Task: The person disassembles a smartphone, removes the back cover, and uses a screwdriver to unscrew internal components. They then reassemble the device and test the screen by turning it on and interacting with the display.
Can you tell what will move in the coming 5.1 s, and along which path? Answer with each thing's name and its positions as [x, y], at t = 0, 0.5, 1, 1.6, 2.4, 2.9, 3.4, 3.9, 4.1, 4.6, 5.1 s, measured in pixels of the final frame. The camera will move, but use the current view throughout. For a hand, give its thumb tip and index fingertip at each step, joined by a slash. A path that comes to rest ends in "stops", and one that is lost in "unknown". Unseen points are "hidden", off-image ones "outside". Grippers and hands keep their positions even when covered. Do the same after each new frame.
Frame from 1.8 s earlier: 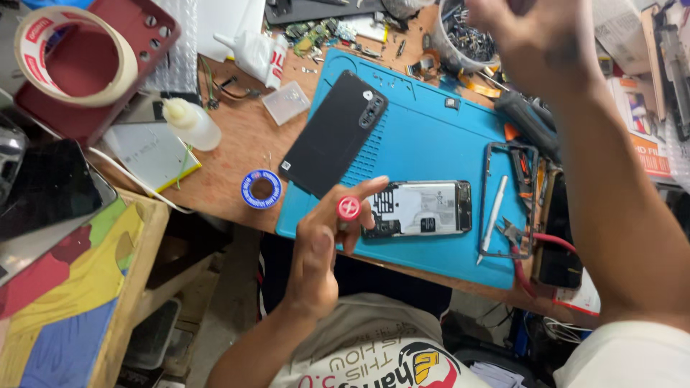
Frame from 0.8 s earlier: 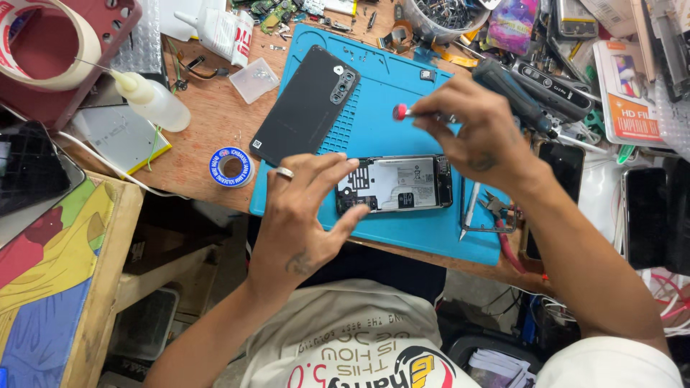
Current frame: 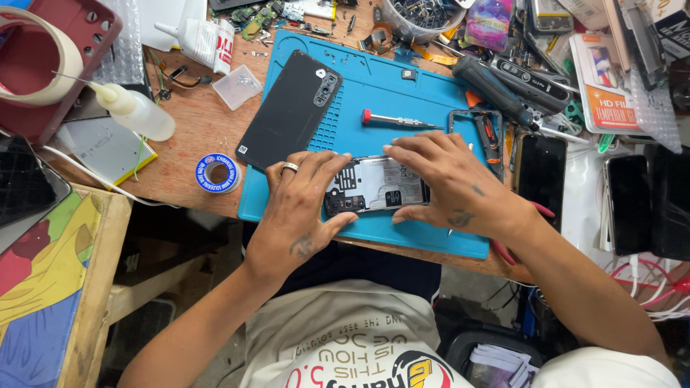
opened smartphone: [377, 184] [383, 185] [389, 172] [354, 179] [332, 147] [319, 147] [314, 143] [310, 152] [313, 151] [353, 158] [383, 168]
small black SIM tray: [409, 74] [409, 74] [409, 74] [409, 74] [418, 76] [417, 76] [418, 77] [420, 151] [410, 182] stops
left hand: [355, 223]/[347, 157] [354, 225]/[353, 165] [347, 237]/[298, 173] [358, 196]/[360, 197] [330, 163]/[331, 144] [317, 162]/[317, 145] [315, 157]/[314, 139] [325, 178]/[311, 152] [330, 178]/[318, 154] [363, 188]/[361, 157] [387, 187]/[386, 157]
right hand: [395, 222]/[387, 148] [401, 221]/[392, 153] [404, 223]/[395, 146] [421, 160]/[393, 179] [413, 75]/[419, 73] [413, 75]/[424, 74] [416, 78]/[426, 71] [422, 157]/[425, 151] [410, 190]/[413, 179] [459, 212]/[464, 177] [432, 211]/[416, 190]

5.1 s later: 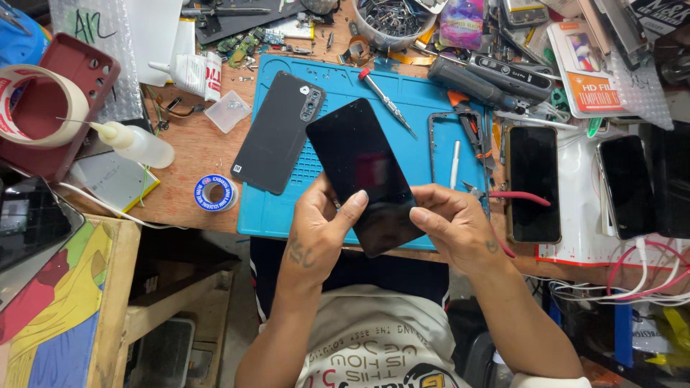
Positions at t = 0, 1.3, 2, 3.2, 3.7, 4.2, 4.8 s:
opened smartphone: [365, 176] [324, 188] [340, 192] [367, 205] [353, 197] [352, 217] [343, 240]
dark hollow phone frame: [458, 167] [457, 168] [457, 173] [365, 204] [351, 196] [351, 216] [342, 239]
left hand: [363, 193]/[362, 164] [325, 192]/[344, 174] [323, 185]/[343, 170] [323, 193]/[369, 182] [304, 193]/[346, 173] [273, 217]/[310, 200] [300, 225]/[315, 226]
right hand: [415, 212]/[399, 193] [480, 175]/[493, 177] [481, 170]/[486, 174] [392, 200]/[402, 202] [402, 210]/[396, 200] [414, 217]/[399, 212] [411, 174]/[407, 164]

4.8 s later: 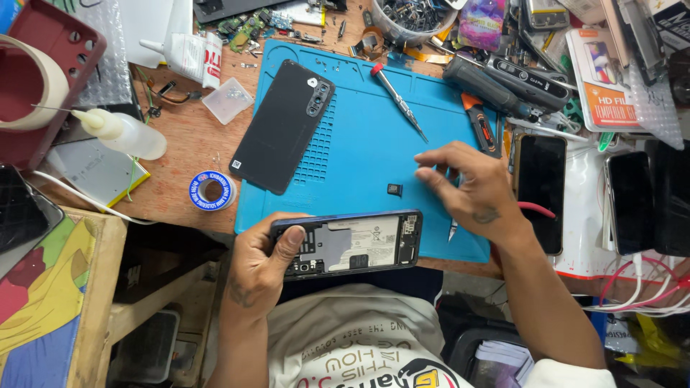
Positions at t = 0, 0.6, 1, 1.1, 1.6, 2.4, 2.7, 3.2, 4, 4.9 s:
opened smartphone: [346, 245] [351, 224] [383, 203] [385, 205] [381, 218] [371, 221] [350, 225] [342, 229] [366, 226] [373, 229]
small black SIM tray: [395, 190] [412, 147] stops
dark hollow phone frame: [346, 245] [351, 224] [383, 201] [385, 203] [382, 220] hidden hidden hidden hidden hidden
left hand: [301, 228]/[315, 227] [305, 215]/[319, 208] [352, 208]/[360, 194] [355, 212]/[364, 199] [344, 233]/[350, 208] [330, 229]/[333, 213] [331, 230]/[333, 217] [330, 232]/[332, 220] [356, 241]/[346, 218] [370, 236]/[359, 223]
right hand: [421, 178]/[416, 166] [415, 154]/[418, 140] [425, 203]/[419, 178] [427, 203]/[421, 183] [428, 221]/[425, 201] [382, 235]/[385, 211] [353, 241]/[350, 218] [351, 237]/[348, 223] [372, 238]/[375, 217] [382, 242]/[382, 218]

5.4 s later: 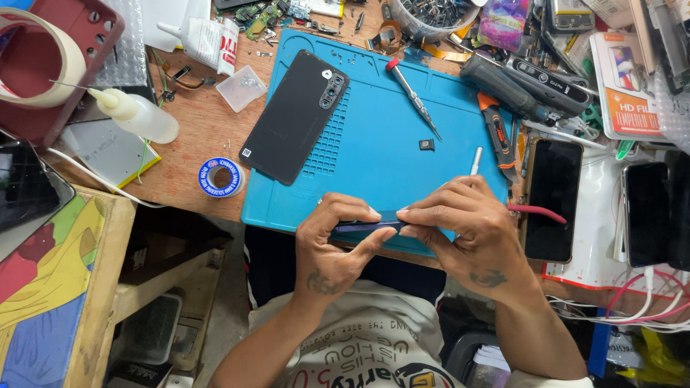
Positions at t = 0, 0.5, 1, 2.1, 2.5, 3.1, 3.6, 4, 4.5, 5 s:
opened smartphone: [385, 225] [393, 221] [397, 220] [400, 219] [410, 214] [408, 214] [400, 209] [396, 206] [359, 208] [350, 210]
left hand: [394, 234]/[375, 219] [394, 233]/[375, 221] [393, 231]/[375, 221] [373, 218]/[359, 201] [356, 246]/[333, 178] [365, 252]/[368, 233] [357, 224]/[358, 204] [350, 217]/[357, 201] stops
right hand: [403, 234]/[401, 216] [419, 237]/[417, 209] [444, 231]/[441, 210] [459, 240]/[452, 214] [489, 217]/[471, 198] [481, 206]/[452, 176] [473, 186]/[441, 194] [478, 165]/[443, 187] [368, 228]/[370, 199] [361, 220]/[358, 204]

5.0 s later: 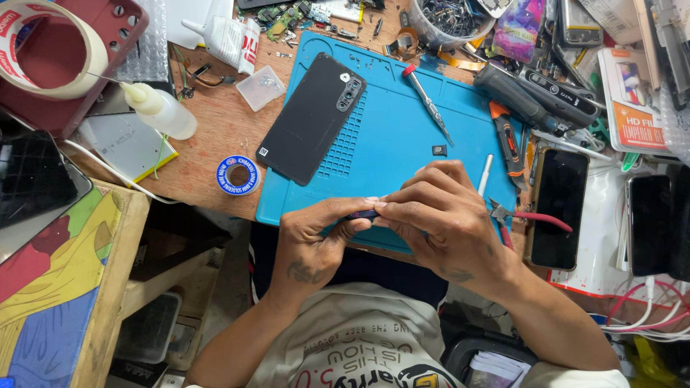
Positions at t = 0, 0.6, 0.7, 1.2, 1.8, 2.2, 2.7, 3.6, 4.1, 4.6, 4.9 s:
opened smartphone: [369, 214] [370, 215] [369, 214] [388, 211] [408, 210] [412, 209] [413, 210] [414, 207] [415, 209] [425, 205] [423, 206]
left hand: [367, 220]/[375, 202] [350, 226]/[344, 204] [347, 224]/[342, 206] [347, 221]/[342, 209] [404, 225]/[400, 200] [402, 218]/[404, 206] [403, 218]/[405, 208] [407, 225]/[404, 201] [407, 219]/[407, 204] stops
right hand: [380, 225]/[378, 209] [375, 226]/[381, 208] [374, 226]/[380, 207] [387, 230]/[393, 199] [416, 223]/[416, 200] [416, 219]/[417, 198] [414, 220]/[417, 200] [425, 222]/[431, 197] [422, 218]/[427, 202] [451, 224]/[459, 197] [444, 216]/[453, 200]

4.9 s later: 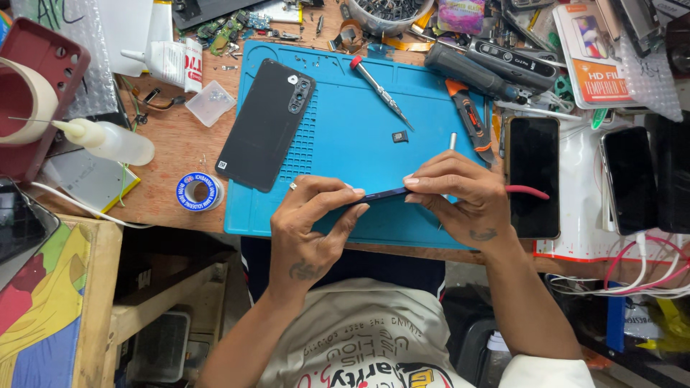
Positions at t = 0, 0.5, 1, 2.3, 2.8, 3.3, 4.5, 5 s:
opened smartphone: [379, 195] [383, 196] [385, 196] [380, 194] [402, 202] [402, 211] [404, 213] [402, 217]
left hand: [364, 209]/[359, 194] [365, 210]/[359, 195] [367, 210]/[360, 198] [358, 207]/[350, 192] [357, 216]/[350, 197] [397, 226]/[387, 197] [399, 228]/[392, 202] [417, 233]/[410, 210]
right hand: [407, 202]/[408, 185] [428, 201]/[431, 169] [439, 192]/[439, 180] [429, 208]/[431, 174] [432, 215]/[444, 193] [406, 223]/[420, 197] [428, 226]/[445, 198] [431, 232]/[448, 210]

